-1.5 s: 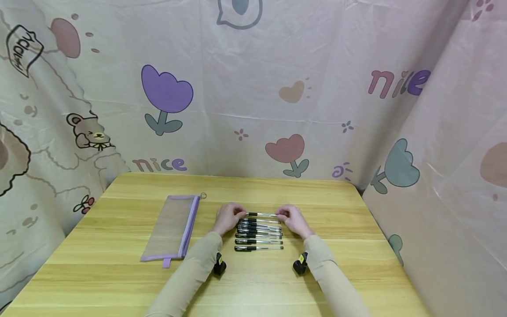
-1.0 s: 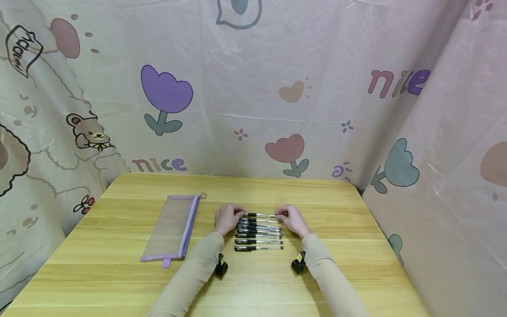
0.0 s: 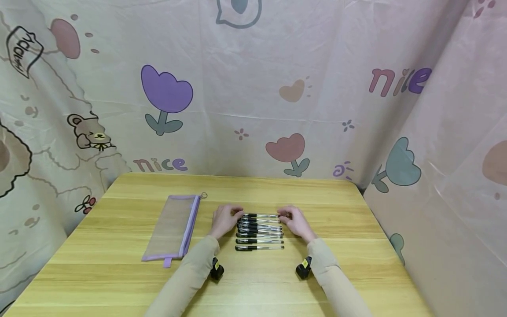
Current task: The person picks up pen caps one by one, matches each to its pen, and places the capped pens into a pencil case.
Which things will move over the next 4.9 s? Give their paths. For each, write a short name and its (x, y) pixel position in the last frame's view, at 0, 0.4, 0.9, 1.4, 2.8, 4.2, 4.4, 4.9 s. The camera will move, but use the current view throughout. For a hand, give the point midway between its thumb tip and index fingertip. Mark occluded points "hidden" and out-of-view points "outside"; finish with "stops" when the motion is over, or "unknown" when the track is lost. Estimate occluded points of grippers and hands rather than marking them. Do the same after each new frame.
purple mesh pencil case: (173, 228) (173, 228) (173, 228) (173, 228) (188, 222) (201, 222) stops
left hand: (238, 213) (231, 214) (214, 214) (192, 226) (196, 246) (206, 244) stops
right hand: (274, 217) (276, 221) (276, 224) (278, 225) (280, 228) (270, 249) (267, 251) (263, 252)

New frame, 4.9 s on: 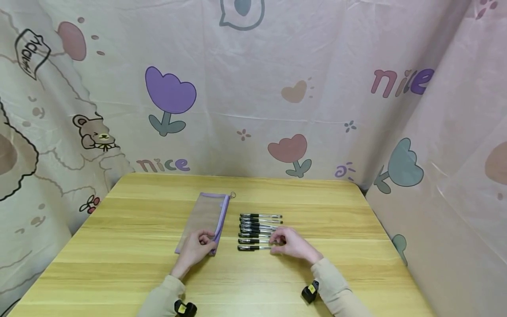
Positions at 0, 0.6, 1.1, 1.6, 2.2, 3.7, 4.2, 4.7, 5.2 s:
black capped gel pen: (262, 248) (262, 248) (263, 246) (262, 240) (263, 233) (254, 221) (242, 221) (231, 221) (224, 221)
right hand: (265, 252) (264, 252) (265, 250) (266, 246) (264, 241) (248, 227) (237, 224) (223, 226) (217, 225)

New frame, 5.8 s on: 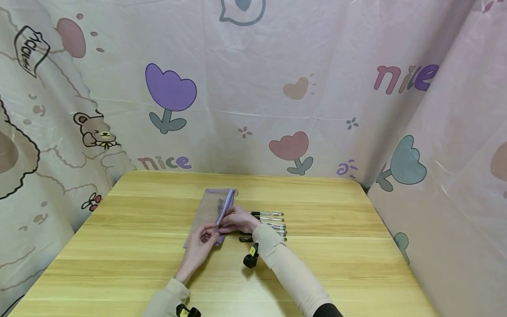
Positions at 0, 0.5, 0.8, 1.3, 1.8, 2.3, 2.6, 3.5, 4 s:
right hand: (213, 223) (211, 224) (212, 224) (223, 222) (244, 229) (258, 232) (263, 237) (265, 242) (265, 243)

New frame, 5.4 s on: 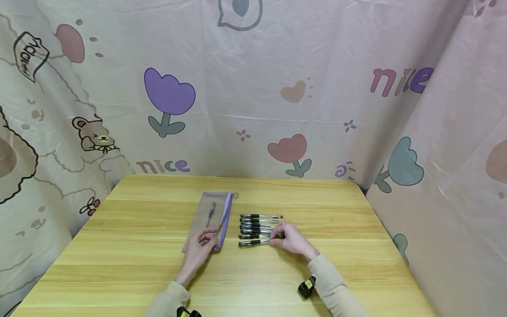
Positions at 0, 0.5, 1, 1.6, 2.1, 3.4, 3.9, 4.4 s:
black capped gel pen: (262, 241) (262, 236) (264, 232) (263, 224) (260, 222) (222, 221) (215, 221) (212, 221)
right hand: (264, 244) (264, 243) (263, 239) (258, 237) (254, 229) (214, 226) stops

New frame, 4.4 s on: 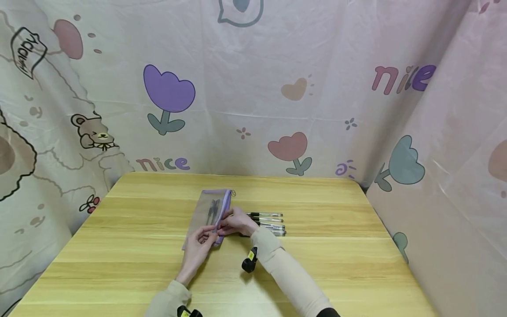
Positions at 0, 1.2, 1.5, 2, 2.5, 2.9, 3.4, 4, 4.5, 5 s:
right hand: (212, 226) (264, 233) (266, 236) stops

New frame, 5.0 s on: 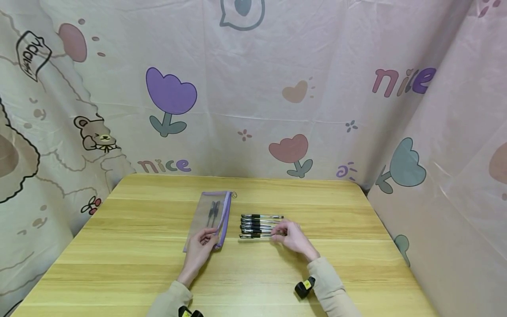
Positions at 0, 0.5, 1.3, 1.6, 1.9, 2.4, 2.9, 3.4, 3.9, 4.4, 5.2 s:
black capped gel pen: (263, 235) (262, 230) (260, 221) (258, 218) (255, 217) (248, 217) (237, 217) (228, 218) (220, 221) (216, 221) (214, 220)
right hand: (266, 240) (265, 238) (261, 231) (256, 229) (251, 226) (241, 223) (230, 221) (219, 224) (216, 226) (212, 225) (229, 226)

